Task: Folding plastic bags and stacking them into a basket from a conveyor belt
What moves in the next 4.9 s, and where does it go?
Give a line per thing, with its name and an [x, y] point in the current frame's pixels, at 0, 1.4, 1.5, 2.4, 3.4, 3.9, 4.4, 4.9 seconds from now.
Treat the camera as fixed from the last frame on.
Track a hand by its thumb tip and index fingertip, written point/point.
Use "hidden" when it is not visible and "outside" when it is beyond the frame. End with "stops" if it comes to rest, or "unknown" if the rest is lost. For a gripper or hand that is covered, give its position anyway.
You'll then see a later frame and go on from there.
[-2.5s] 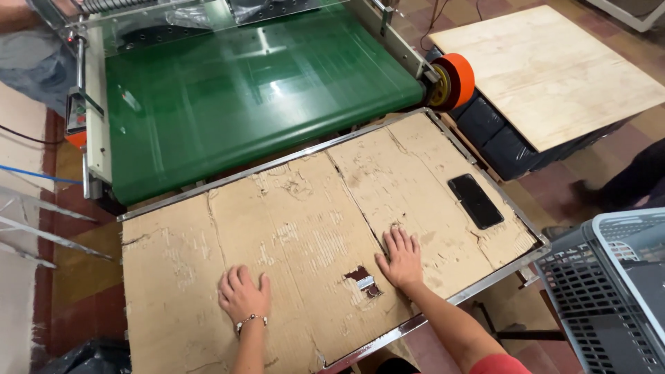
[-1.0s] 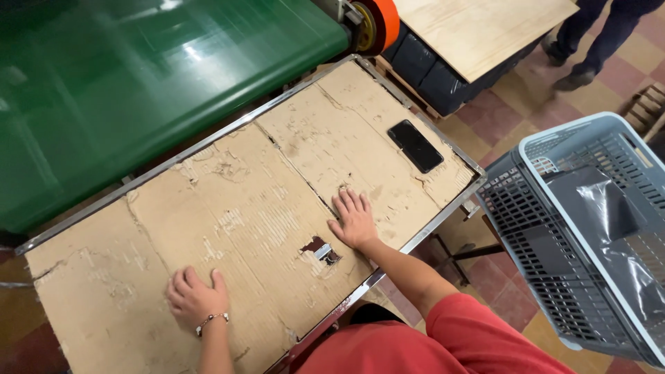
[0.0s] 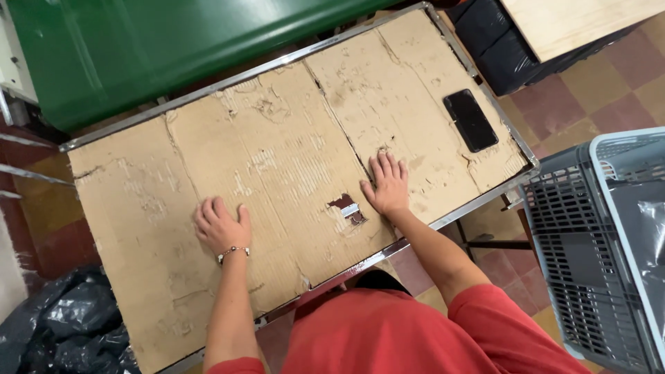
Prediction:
dark gray plastic bag: outside outside outside [78, 299] [152, 198] [156, 208] [159, 209] [181, 181]
left hand: [242, 211]/[219, 200] [140, 103]/[165, 108] [133, 105]/[161, 112] outside/[187, 359] [169, 276]/[163, 284] [178, 291]/[175, 302] [217, 226]/[188, 210] [233, 205]/[213, 192]
right hand: [359, 183]/[370, 158] [328, 40]/[319, 53] [329, 34]/[320, 51] [283, 247]/[287, 209] [295, 201]/[307, 190] [306, 209]/[314, 197] [276, 186]/[283, 153] [232, 124]/[247, 113]

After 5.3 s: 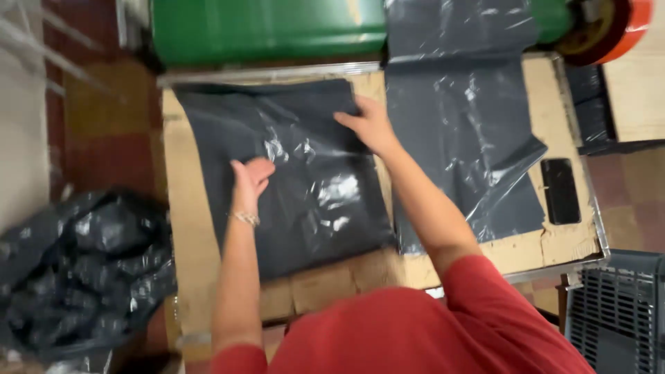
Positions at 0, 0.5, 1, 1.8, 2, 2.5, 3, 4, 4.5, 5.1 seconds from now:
dark gray plastic bag: [291, 177] [301, 222] [298, 226] [300, 243] [299, 234] [274, 257] [287, 259] stops
dark gray plastic bag: [462, 109] [462, 109] [462, 109] [462, 109] [462, 109] [462, 109] [460, 130] [516, 201] [448, 175] [425, 161]
left hand: [234, 165]/[266, 161] [218, 197]/[197, 194] [276, 250]/[253, 221] [247, 241]/[266, 243] [254, 250]/[249, 247] [377, 266]/[372, 233] [437, 258]/[437, 229] [423, 370]/[431, 320] [411, 114]/[369, 104] [378, 157]/[365, 163]
right hand: [341, 121]/[342, 110] [391, 226]/[384, 229] [327, 208]/[336, 177] [337, 283]/[333, 284] [343, 252]/[338, 258] [476, 231]/[476, 229] [543, 145]/[547, 135] outside/[645, 279] [616, 160]/[611, 163] [512, 127]/[511, 128]

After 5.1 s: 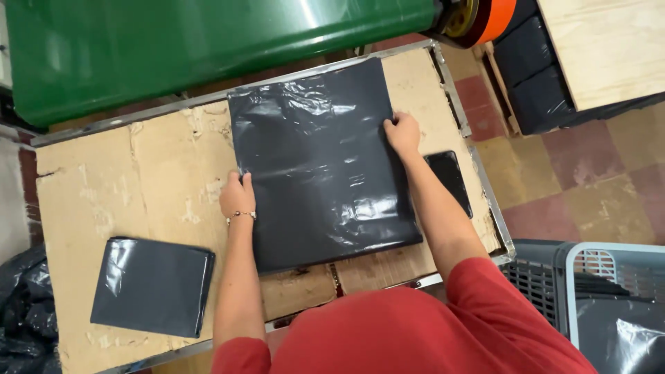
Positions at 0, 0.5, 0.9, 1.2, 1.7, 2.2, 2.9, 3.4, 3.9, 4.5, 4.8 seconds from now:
dark gray plastic bag: [322, 166] [329, 164] [333, 168] [330, 168] [332, 213] [329, 215] [376, 224] [385, 219] [373, 252] [159, 295] [159, 293]
left hand: [248, 173]/[241, 180] [293, 177]/[272, 162] [342, 193]/[328, 176] [308, 176]/[315, 171] [268, 179]/[262, 176] [292, 270]/[290, 260] [331, 190]/[334, 211] [351, 198]/[336, 189] [346, 256]/[336, 247] [115, 301]/[101, 310] [118, 288]/[109, 295]
right hand: [387, 121]/[390, 122] [376, 121]/[399, 105] [376, 116]/[390, 104] [374, 95]/[376, 87] [411, 226]/[407, 228] [374, 269]/[360, 235] [396, 268]/[388, 270] [412, 253]/[405, 252] [392, 265]/[398, 260] [203, 302]/[207, 292] [201, 307]/[211, 285]

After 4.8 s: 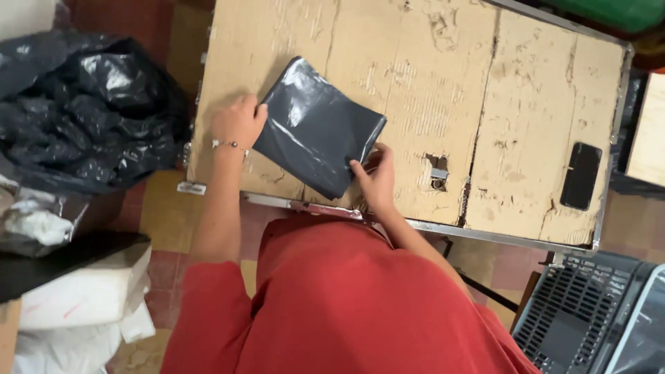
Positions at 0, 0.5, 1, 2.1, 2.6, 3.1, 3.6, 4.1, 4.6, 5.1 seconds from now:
dark gray plastic bag: [317, 129] [320, 129] [492, 234] [625, 347] [659, 372] [659, 372] hidden hidden hidden hidden
dark gray plastic bag: hidden hidden hidden hidden hidden hidden hidden outside outside [373, 15]
dark gray plastic bag: hidden hidden hidden hidden hidden hidden hidden outside outside [520, 91]
left hand: [267, 105]/[253, 107] [303, 90]/[287, 69] [502, 222]/[513, 208] [535, 266]/[549, 243] unknown
right hand: [351, 161]/[370, 146] [316, 189]/[320, 154] [493, 239]/[505, 217] [605, 359]/outside [569, 229]/[612, 232] [438, 182]/[466, 173] [472, 142]/[483, 137] [515, 33]/[503, 32] [512, 16]/[502, 24] [422, 129]/[402, 127]

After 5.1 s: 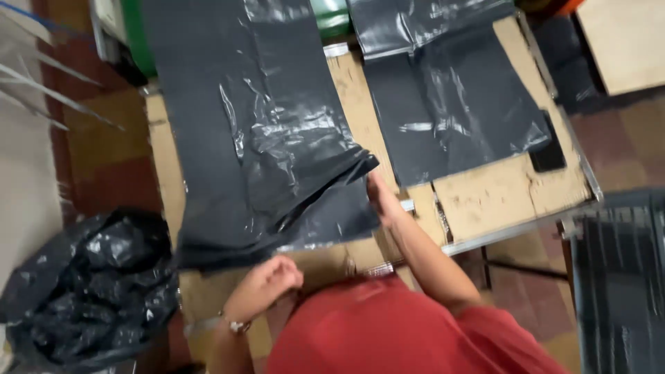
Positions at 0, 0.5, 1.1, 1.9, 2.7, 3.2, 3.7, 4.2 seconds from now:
dark gray plastic bag: [260, 130] [262, 168] [260, 169] [276, 225] [266, 140] [276, 140] [289, 136] [305, 171]
left hand: [289, 275]/[294, 279] [323, 240]/[304, 208] [268, 267]/[249, 248] [212, 365]/[217, 336] [153, 184]/[178, 165] [256, 172]/[230, 157] [303, 156]/[289, 138] [192, 149]/[194, 147]
right hand: [369, 172]/[353, 177] [344, 197]/[353, 195] [344, 184]/[348, 154] [429, 249]/[407, 238] [335, 57]/[345, 65] [323, 78]/[338, 68] [304, 53]/[313, 39] [368, 165]/[365, 160]

